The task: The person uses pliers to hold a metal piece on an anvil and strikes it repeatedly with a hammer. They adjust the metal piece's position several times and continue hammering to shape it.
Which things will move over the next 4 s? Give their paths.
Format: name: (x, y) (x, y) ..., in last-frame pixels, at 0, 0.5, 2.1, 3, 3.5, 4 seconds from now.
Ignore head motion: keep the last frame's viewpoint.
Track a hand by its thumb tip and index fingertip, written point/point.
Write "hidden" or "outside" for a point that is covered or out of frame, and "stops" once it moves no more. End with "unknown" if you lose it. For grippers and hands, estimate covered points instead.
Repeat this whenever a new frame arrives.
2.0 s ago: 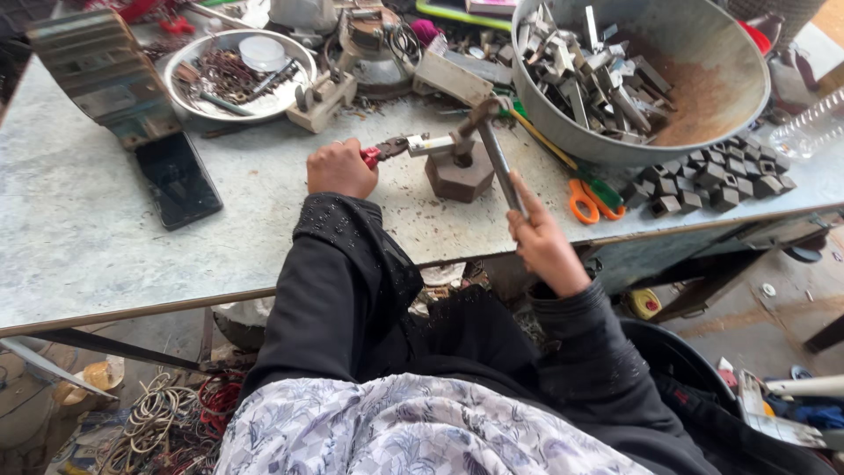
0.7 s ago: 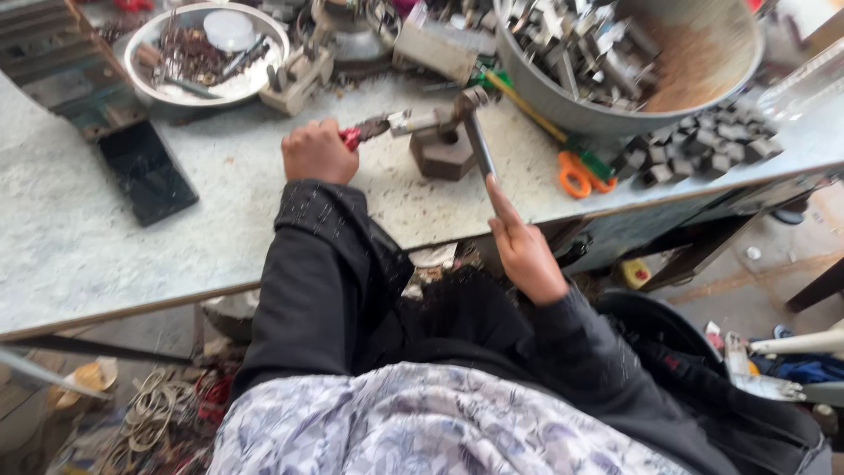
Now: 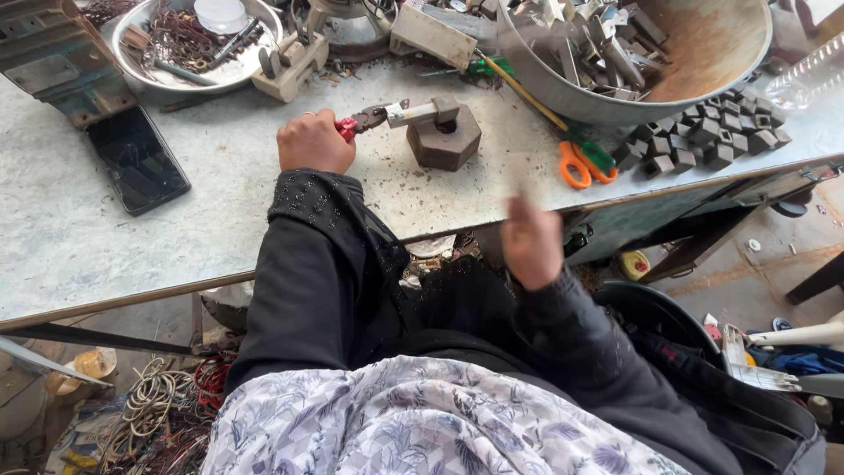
claw hammer: (517, 165) (563, 105) (545, 153) (512, 182) (501, 171) (508, 166)
left hand: (344, 129)/(328, 133) (324, 119)/(326, 111) (314, 123)/(319, 131) (361, 152)/(323, 129) (353, 139)/(327, 128) (352, 137)/(336, 124)
right hand: (513, 207)/(517, 167) (566, 223)/(578, 166) (543, 222)/(542, 201) (518, 253)/(522, 216) (515, 241)/(515, 203) (519, 236)/(520, 199)

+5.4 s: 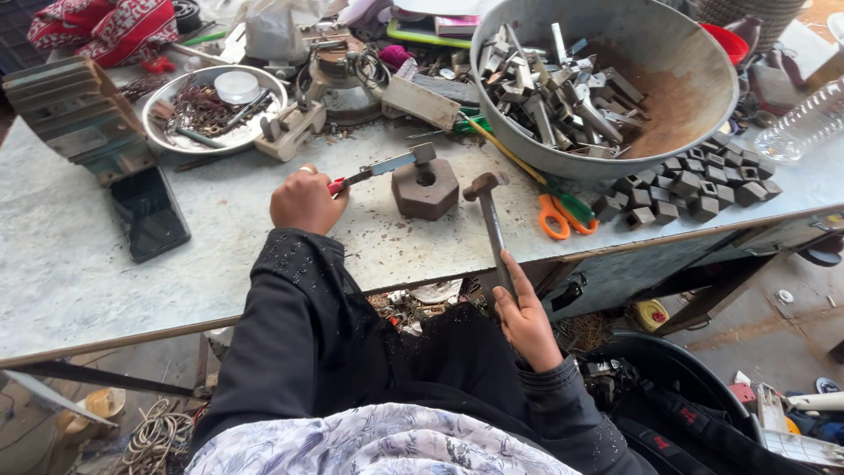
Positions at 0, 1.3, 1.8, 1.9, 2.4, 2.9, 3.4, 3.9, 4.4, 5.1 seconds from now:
claw hammer: (492, 224) (496, 226) (656, 132) (609, 134) (490, 201) (487, 219) stops
right hand: (496, 292)/(501, 253) (495, 295)/(507, 254) (551, 264)/(568, 230) (515, 243)/(511, 233) (502, 281)/(503, 244) (494, 289)/(498, 252) stops

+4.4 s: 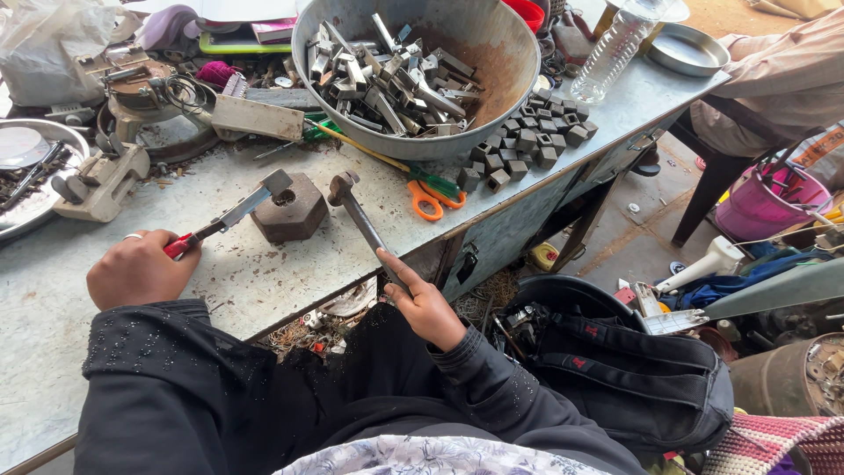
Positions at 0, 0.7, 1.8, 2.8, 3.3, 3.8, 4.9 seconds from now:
claw hammer: (361, 220) (359, 221) (364, 212) (386, 225) (394, 230) (373, 219) (355, 247)
red-handled pliers: (193, 239) (188, 241) (199, 227) (174, 246) (190, 243) (184, 238) (174, 238)
metal bar with block end: (256, 199) (253, 201) (263, 187) (247, 213) (261, 216) (254, 214) (239, 208)
left hand: (196, 243)/(173, 249) (183, 240)/(171, 249) (195, 234)/(176, 239) (167, 256)/(149, 250) (180, 254)/(164, 248) (172, 239)/(157, 241) (163, 249)/(146, 253)
right hand: (385, 289)/(380, 251) (384, 287)/(380, 250) (386, 285)/(385, 234) unknown

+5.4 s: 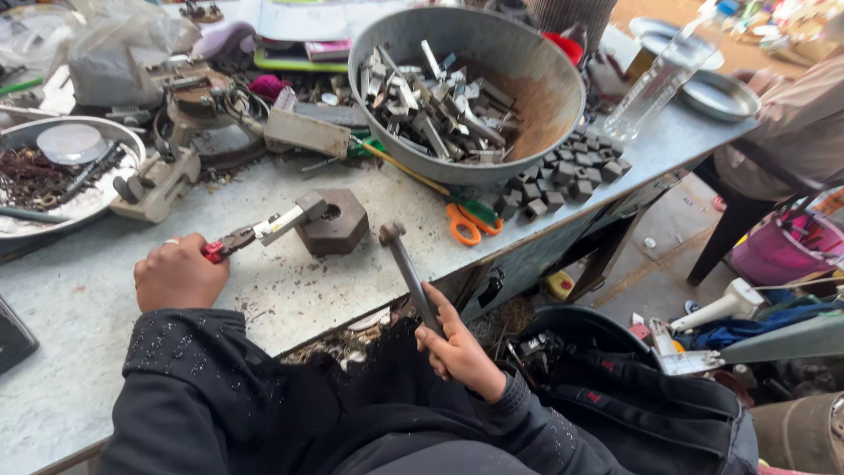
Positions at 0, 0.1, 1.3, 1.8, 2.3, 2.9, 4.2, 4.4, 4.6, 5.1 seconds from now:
claw hammer: (409, 273) (411, 271) (411, 270) (409, 268) (532, 171) (562, 162) (400, 267) stops
left hand: (219, 252)/(203, 256) (220, 251)/(203, 257) (218, 250)/(202, 255) (214, 241)/(202, 246) (213, 238)/(208, 242) (209, 235)/(203, 243) (211, 251)/(197, 261) stops
right hand: (421, 332)/(425, 284) (421, 332)/(425, 284) (417, 333)/(425, 282) (421, 330)/(427, 280) (444, 295)/(470, 232) (447, 281)/(436, 260) (427, 330)/(421, 286) stops

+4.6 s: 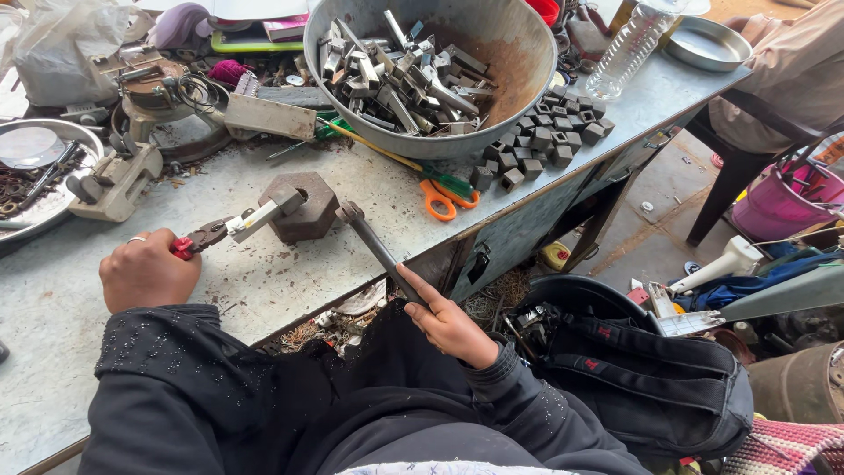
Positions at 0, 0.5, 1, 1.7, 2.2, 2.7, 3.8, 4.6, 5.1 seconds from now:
claw hammer: (376, 247) (377, 248) (377, 247) (379, 247) (380, 246) (380, 244) (381, 240) (455, 133) (397, 103)
red-handled pliers: (195, 241) (194, 242) (183, 235) (184, 230) (204, 231) (209, 244) (224, 237) stops
metal bar with block end: (264, 214) (262, 213) (244, 196) (248, 196) (261, 191) (259, 196) (271, 198) stops
left hand: (186, 247)/(173, 259) (187, 245)/(173, 257) (190, 243)/(155, 254) (180, 249)/(153, 241) (209, 245)/(174, 246) (215, 255)/(193, 257) (221, 244)/(204, 251) (201, 244)/(200, 248) (196, 240)/(197, 245)
right hand: (408, 309)/(399, 267) (404, 311)/(398, 265) (405, 312)/(400, 266) (404, 311)/(400, 265) (404, 313)/(401, 265) (404, 311)/(402, 262) (405, 308)/(403, 259) (432, 264)/(438, 208) (438, 238)/(439, 187)

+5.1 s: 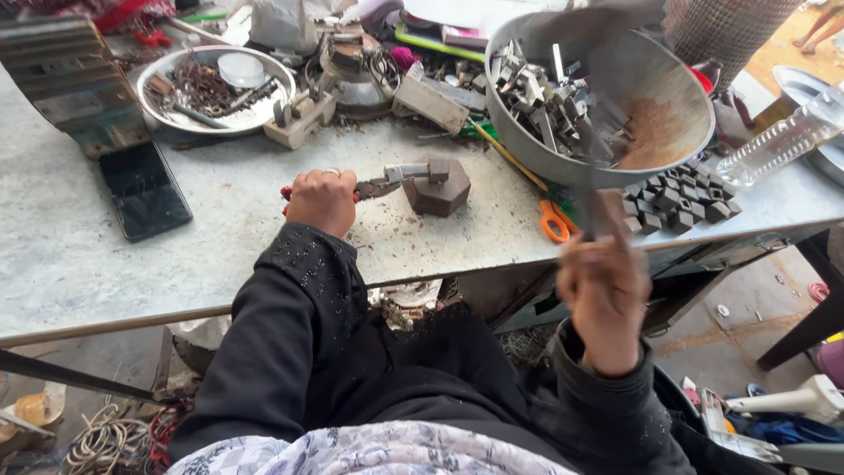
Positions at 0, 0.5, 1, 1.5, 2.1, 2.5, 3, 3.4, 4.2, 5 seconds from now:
claw hammer: (597, 125) (509, 164) (471, 217) (511, 237) (515, 248) (572, 174) (471, 195) (480, 204) (479, 214) (498, 245)
red-handled pliers: (365, 190) (367, 190) (363, 195) (355, 191) (360, 192) (363, 189) (363, 192) (364, 190) (368, 198) (391, 171)
left hand: (345, 185)/(343, 189) (350, 188)/(348, 192) (346, 191)/(343, 193) (346, 189)/(337, 190) (340, 184)/(340, 188) (339, 184)/(340, 188) (339, 182)/(339, 186) (345, 180)/(345, 182) (343, 186)/(343, 188) (367, 162)/(362, 164)
right hand: (583, 253)/(604, 209) (546, 268)/(541, 224) (483, 294)/(486, 254) (508, 305)/(516, 273) (522, 295)/(510, 272) (564, 267)/(581, 223) (490, 261)/(492, 215) (480, 258)/(473, 245) (491, 276)/(495, 238) (512, 301)/(520, 263)

